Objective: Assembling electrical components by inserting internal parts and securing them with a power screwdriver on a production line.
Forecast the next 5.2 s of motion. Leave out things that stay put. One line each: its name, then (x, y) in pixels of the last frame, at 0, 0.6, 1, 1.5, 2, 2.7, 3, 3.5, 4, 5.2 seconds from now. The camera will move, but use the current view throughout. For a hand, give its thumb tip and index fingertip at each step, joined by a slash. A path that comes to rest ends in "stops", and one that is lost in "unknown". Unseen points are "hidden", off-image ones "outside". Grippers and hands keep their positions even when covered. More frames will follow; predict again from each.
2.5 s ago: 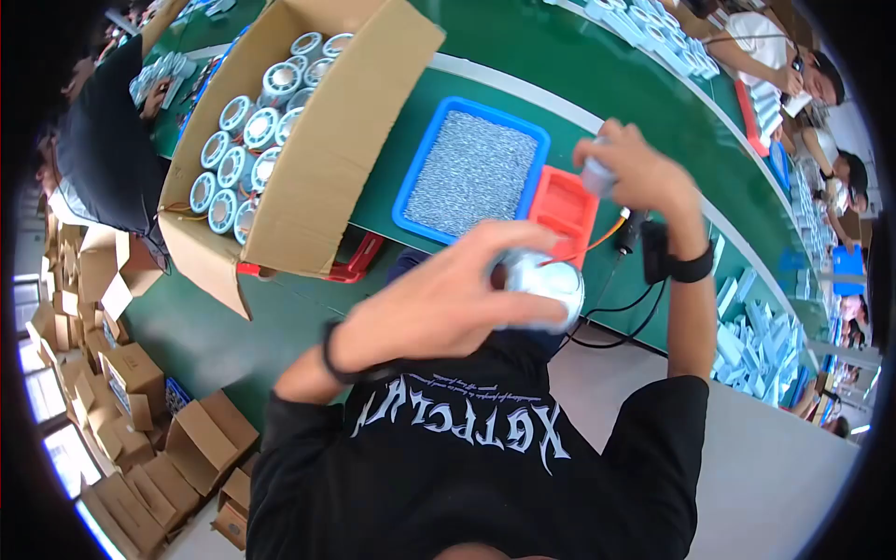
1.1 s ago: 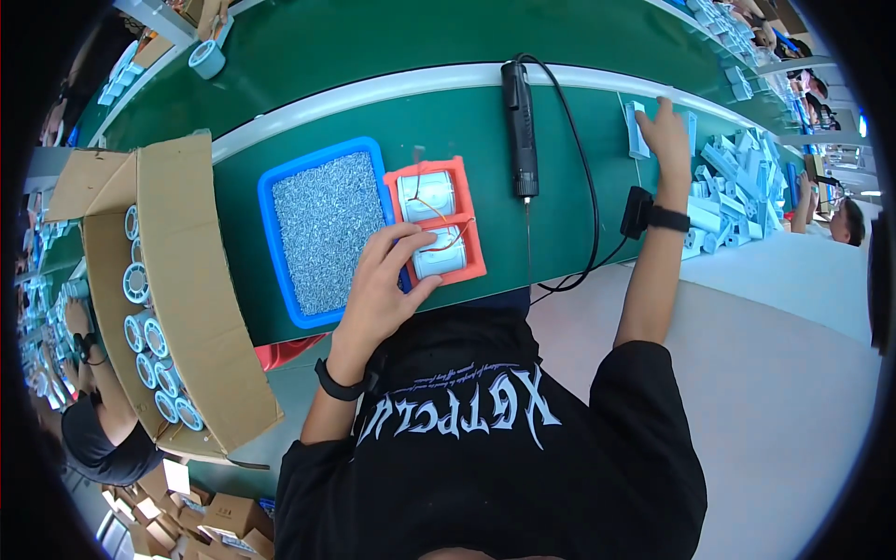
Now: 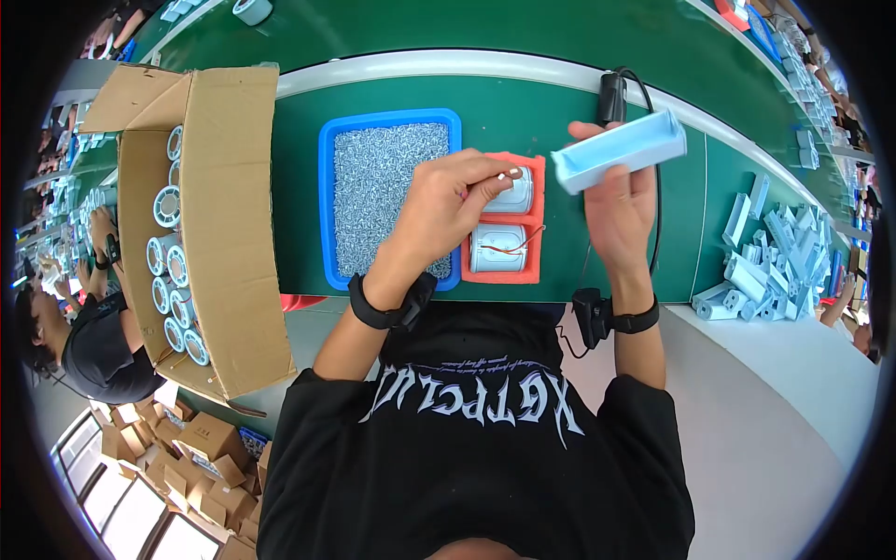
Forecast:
light blue cylindrical motor housing with wires: (510, 190) (495, 192) (486, 192) (487, 189) (489, 189) stops
light blue plastic handle shell: (619, 151) (556, 195) (522, 180) (509, 177) (485, 190) (525, 191) (515, 189) stops
light blue plastic handle shell: (736, 220) (736, 220) (736, 220) (736, 220) (736, 220) (736, 220) (736, 220) (704, 188) (611, 267) (549, 278)
left hand: (505, 185)/(508, 175) (504, 198)/(509, 184) (497, 206)/(497, 165) (503, 210)/(496, 161) (510, 213)/(501, 163) (509, 208)/(510, 160) (470, 225)/(465, 183) (506, 262)/(516, 244) (506, 251)/(517, 247) (500, 255)/(506, 247)
right hand: (619, 166)/(604, 122) (527, 213)/(545, 156) (509, 205)/(509, 174) (514, 203)/(516, 163) (516, 203)/(513, 176) (531, 202)/(529, 157) (747, 165)/(765, 168) (690, 191)/(707, 192) (612, 280)/(608, 199) (530, 297)/(557, 232)

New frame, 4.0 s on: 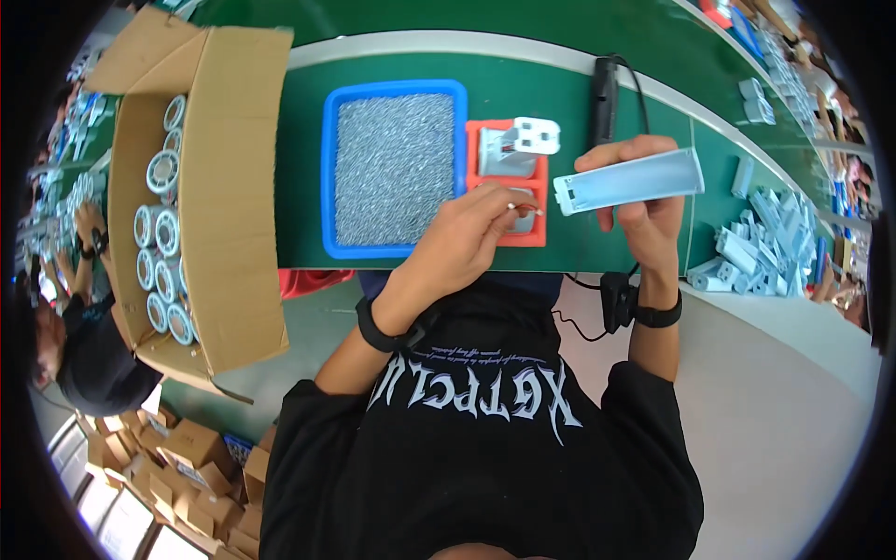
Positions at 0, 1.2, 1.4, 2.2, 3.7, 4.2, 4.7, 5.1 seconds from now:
light blue cylindrical motor housing with wires: (518, 210) (496, 200) (495, 217) (486, 215) (494, 203) stops
light blue plastic handle shell: (629, 181) (563, 218) (557, 224) (514, 206) (528, 218) stops
black corded electric screwdriver: (603, 109) (603, 109) (603, 109) (603, 109) (631, 119) (692, 153) (804, 256) (765, 243)
left hand: (509, 213)/(520, 209) (503, 219)/(509, 210) (503, 225)/(510, 201) (499, 237)/(494, 195) (428, 217)/(428, 203) (439, 199)/(441, 189) (504, 223)/(511, 216) (511, 229)/(521, 217)
right hand: (623, 215)/(608, 151) (541, 247)/(562, 183) (523, 253)/(546, 195) (522, 227)/(524, 190) (629, 110)/(624, 95) unknown

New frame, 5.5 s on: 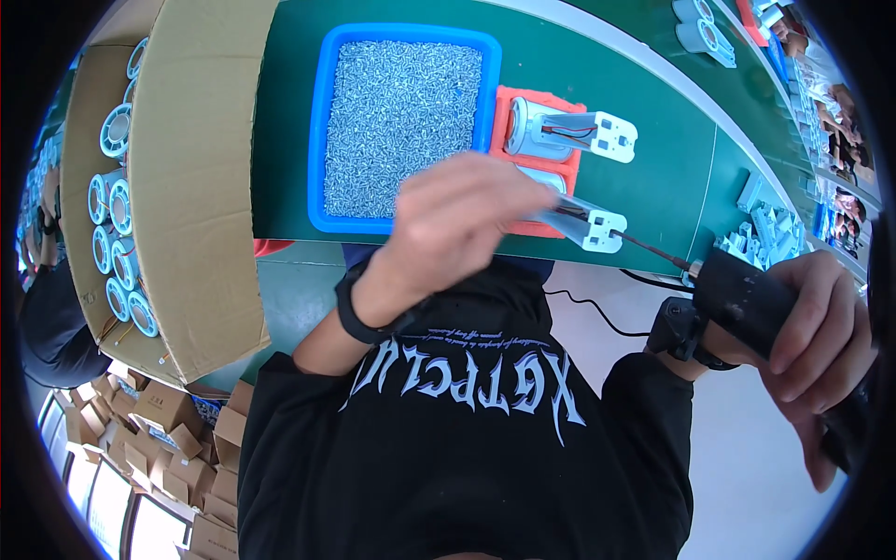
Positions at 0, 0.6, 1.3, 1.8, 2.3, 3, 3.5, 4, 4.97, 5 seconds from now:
black corded electric screwdriver: (784, 336) (760, 341) (758, 329) (751, 331) (779, 331) (768, 325) (757, 332) (741, 336) (796, 320) (796, 320)
left hand: (529, 198)/(545, 187) (452, 177)/(450, 173) (439, 154)/(444, 152) (531, 205)/(527, 195) (530, 208)/(526, 198) (530, 208)/(528, 196) (505, 197)/(507, 188) (524, 207)/(530, 198) stops

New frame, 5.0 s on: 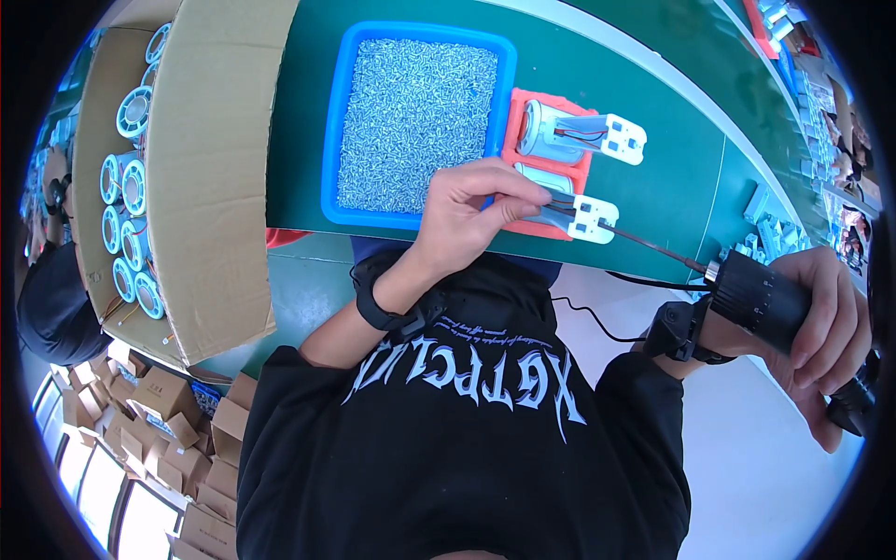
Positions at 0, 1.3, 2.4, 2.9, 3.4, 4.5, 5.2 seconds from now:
black corded electric screwdriver: (798, 322) (756, 334) (760, 336) (808, 311) (843, 287) hidden (826, 266)
left hand: (531, 206)/(541, 197) (454, 180)/(457, 174) (534, 194)/(544, 187) (540, 153)/(557, 142) (552, 143)/(562, 129) (565, 156)/(571, 135) (573, 154)/(586, 139)
right hand: (822, 449)/(829, 391) (760, 479)/(772, 408) (791, 474)/(832, 428) unknown

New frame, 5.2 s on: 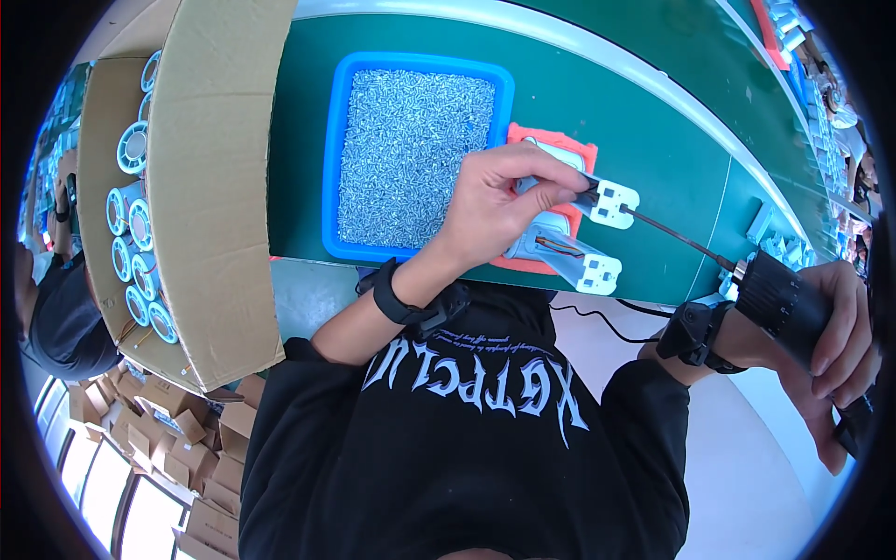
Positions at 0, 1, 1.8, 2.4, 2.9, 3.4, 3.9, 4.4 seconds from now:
black corded electric screwdriver: (812, 329) (773, 323) (775, 298) (810, 296) (811, 306) (814, 317) (811, 319) (806, 318)
left hand: (566, 194)/(579, 181) (540, 185)/(562, 174) (543, 182)/(551, 167) (543, 192)/(558, 180) (545, 197)/(558, 178) (535, 188)/(551, 174) stops

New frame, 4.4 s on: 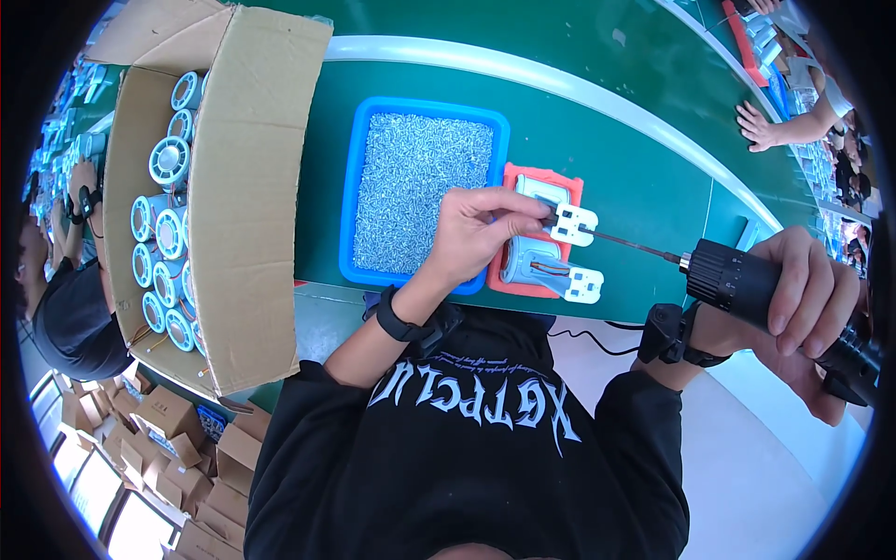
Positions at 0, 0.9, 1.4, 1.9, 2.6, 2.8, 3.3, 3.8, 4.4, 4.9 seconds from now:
light blue plastic handle shell: (566, 223) (566, 223) (566, 223) (566, 223) (566, 223) (566, 223) (566, 223) (566, 223) (583, 227) (581, 231)
black corded electric screwdriver: (777, 301) (739, 298) (728, 285) (741, 251) (764, 282) (761, 282) (770, 286) (763, 293) (732, 280) (724, 276)
left hand: (531, 221)/(544, 208) (455, 235)/(458, 217) (456, 205)/(460, 199) (539, 199)/(548, 179) (533, 213)/(546, 202) (534, 211)/(550, 202) (535, 207)/(551, 199) (543, 220)/(553, 196) (540, 230)/(558, 196) (541, 233)/(557, 198)
right hand: (812, 440)/(849, 354) (758, 489)/(840, 370) (756, 474)/(842, 342) (779, 437)/(835, 275) (807, 439)/(827, 340) (802, 442)/(811, 344) (811, 437)/(813, 344) (791, 450)/(825, 357) (753, 442)/(759, 340) (767, 419)/(806, 324)

